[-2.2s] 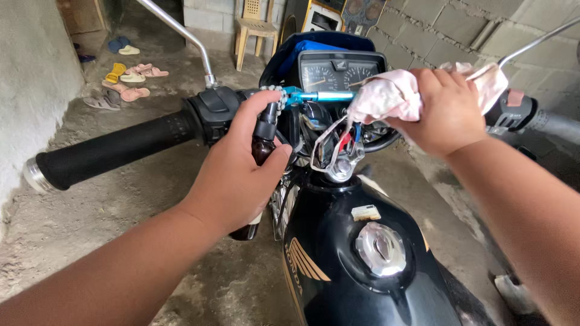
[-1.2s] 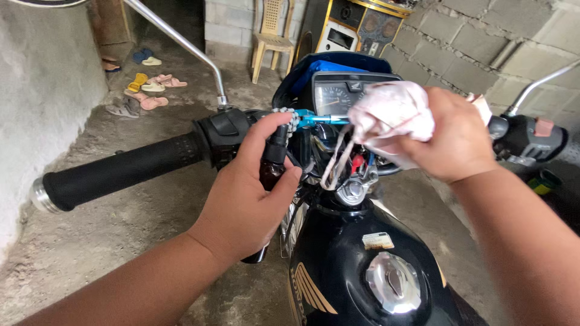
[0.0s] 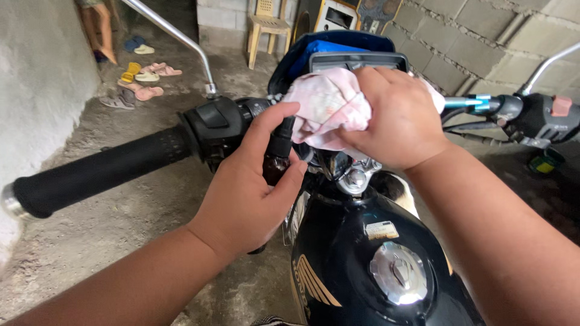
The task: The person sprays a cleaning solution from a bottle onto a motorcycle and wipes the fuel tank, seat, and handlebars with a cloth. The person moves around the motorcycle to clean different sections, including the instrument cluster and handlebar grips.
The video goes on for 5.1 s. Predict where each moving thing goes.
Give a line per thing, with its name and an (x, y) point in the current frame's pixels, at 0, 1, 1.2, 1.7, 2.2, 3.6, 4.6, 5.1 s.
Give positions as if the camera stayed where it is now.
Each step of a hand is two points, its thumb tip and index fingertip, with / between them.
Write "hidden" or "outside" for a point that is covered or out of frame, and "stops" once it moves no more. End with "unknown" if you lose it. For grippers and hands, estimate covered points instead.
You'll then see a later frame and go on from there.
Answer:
brown spray bottle: (274, 172) (290, 202) (291, 200) (315, 224) (296, 235) (347, 282) outside outside
pale pink cloth with strap: (337, 107) (349, 119) (372, 117) (341, 135) (414, 236) outside outside outside
left hand: (301, 168)/(296, 107) (312, 200)/(312, 152) (314, 199)/(315, 149) (338, 225)/(340, 177) (320, 229)/(316, 181) (379, 291)/(394, 237) outside outside
right hand: (344, 130)/(356, 88) (349, 150)/(357, 88) (366, 159)/(386, 84) (346, 167)/(371, 102) (411, 280)/(434, 210) outside outside outside

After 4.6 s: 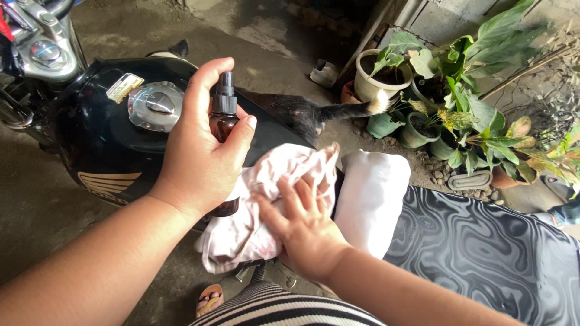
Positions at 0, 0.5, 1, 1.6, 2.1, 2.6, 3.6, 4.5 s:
brown spray bottle: (224, 138) (255, 139) (353, 180) hidden hidden hidden (283, 137) (298, 164)
pale pink cloth with strap: (270, 199) (306, 130) (428, 198) (526, 218) (521, 214) (507, 202) (420, 194) (426, 170)
left hand: (252, 122)/(230, 62) (283, 126)/(267, 71) (372, 191)/(381, 145) (402, 208)/(437, 191) (430, 191)/(463, 169) (392, 183)/(407, 139) (312, 127)/(308, 95) (326, 147)/(316, 121)
right hand: (284, 251)/(257, 193) (329, 159)/(337, 117) (379, 221)/(406, 191) (508, 248)/(544, 229) (503, 241)/(531, 224) (475, 226)/(513, 209) (416, 233)/(416, 195) (417, 180)/(437, 189)

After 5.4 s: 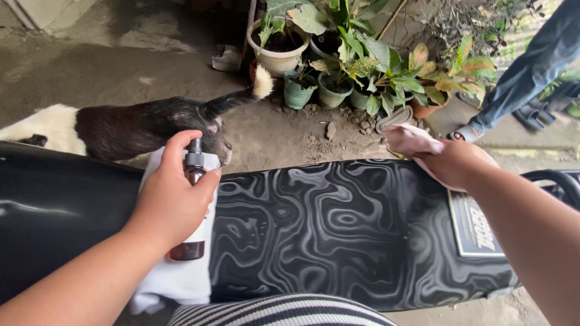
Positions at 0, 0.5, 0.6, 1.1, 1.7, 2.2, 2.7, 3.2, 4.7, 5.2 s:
brown spray bottle: (193, 192) (265, 186) (273, 185) (289, 183) (257, 216) (231, 271) (160, 317) outside outside outside
pale pink cloth with strap: (417, 145) (322, 162) (324, 163) (413, 142) (419, 205) (316, 181) (352, 229) (198, 231) (245, 177) (307, 272)
left hand: (219, 173)/(200, 141) (286, 187)/(276, 138) (293, 185)/(284, 134) (315, 181)/(302, 129) (283, 206)/(261, 155) (256, 255)/(218, 207) (184, 289)/(133, 249) outside outside outside
right hand: (415, 157)/(432, 160) (323, 198)/(308, 162) (325, 207)/(306, 168) (412, 164)/(421, 149) (431, 255)/(408, 206) (323, 235)/(293, 188) (388, 273)/(331, 273) (236, 274)/(169, 256) (266, 193)/(257, 164) (355, 270)/(308, 303)

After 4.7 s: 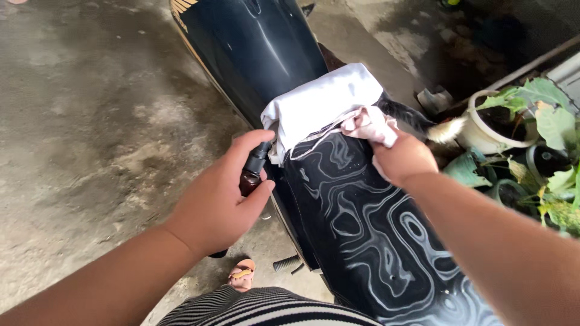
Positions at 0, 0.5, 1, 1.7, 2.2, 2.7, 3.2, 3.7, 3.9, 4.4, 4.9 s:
brown spray bottle: (248, 185) (290, 214) (325, 226) (300, 232) (227, 237) (197, 235) (128, 241) (94, 176) (94, 138) (83, 75) (81, 57)
pale pink cloth with strap: (370, 127) (348, 203) (369, 225) (357, 215) (318, 197) (303, 189) (288, 210) (255, 79) (228, 29) (196, 16) outside
left hand: (271, 188)/(271, 131) (312, 214)/(309, 160) (348, 223)/(345, 168) (324, 229)/(320, 171) (251, 233)/(241, 170) (219, 232)/(202, 175) (155, 230)/(126, 176) (115, 169)/(78, 117) (114, 132)/(73, 81) (107, 66)/(64, 17) (106, 51)/(64, 4)
right hand: (372, 146)/(383, 130) (373, 242)/(327, 219) (380, 286)/(339, 245) (363, 270)/(325, 231) (324, 259)/(300, 230) (314, 225)/(296, 211) (295, 228)/(292, 222) (283, 113)/(244, 111) (256, 66)/(217, 60) (209, 64)/(187, 50) (200, 45)/(183, 37)

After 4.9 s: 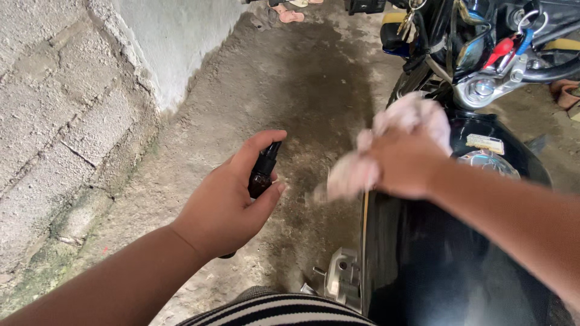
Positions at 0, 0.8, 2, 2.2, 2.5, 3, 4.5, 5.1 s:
brown spray bottle: (259, 184) (267, 158) (277, 57) (273, 54) (253, 63) (227, 55) (254, 49) (309, 61)
pale pink cloth with strap: (394, 136) (377, 146) outside outside outside outside outside outside
left hand: (283, 188)/(281, 133) (289, 159)/(289, 110) (300, 48)/outside (296, 41)/outside (272, 49)/outside (244, 36)/outside (277, 39)/outside (325, 67)/(334, 6)
right hand: (373, 180)/(362, 159) (371, 188)/(351, 167) outside (336, 19)/outside (336, 15)/outside (275, 29)/outside outside outside

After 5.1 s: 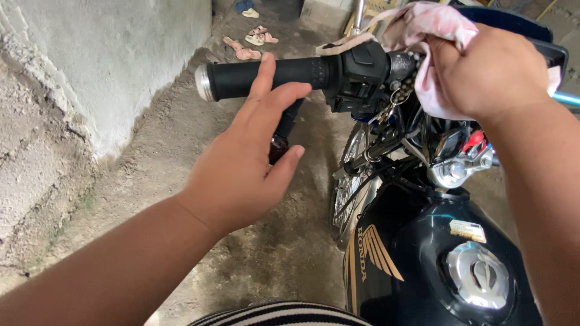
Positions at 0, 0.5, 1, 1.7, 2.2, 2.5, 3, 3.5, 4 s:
brown spray bottle: (277, 148) (271, 145) (265, 142) (267, 147) (267, 141) (270, 137) (267, 130) (381, 156) (396, 137)
pale pink cloth with strap: (435, 50) (553, 68) (445, 48) (465, 62) outside outside (562, 114) (565, 114) (507, 48)
left hand: (297, 152)/(306, 88) (290, 148)/(300, 89) (279, 147)/(290, 91) (278, 148)/(292, 103) (276, 141)/(292, 101) (278, 138)/(297, 99) (277, 135)/(288, 86) (399, 166)/(423, 114) (411, 147)/(432, 109)
right hand: (437, 44)/(463, 56) (446, 51)/(469, 54) (450, 62)/(471, 56) (460, 95)/(486, 60) (574, 115)/outside (575, 108)/outside (564, 103)/(570, 117) (566, 79)/(568, 99) (487, 69)/(497, 53)

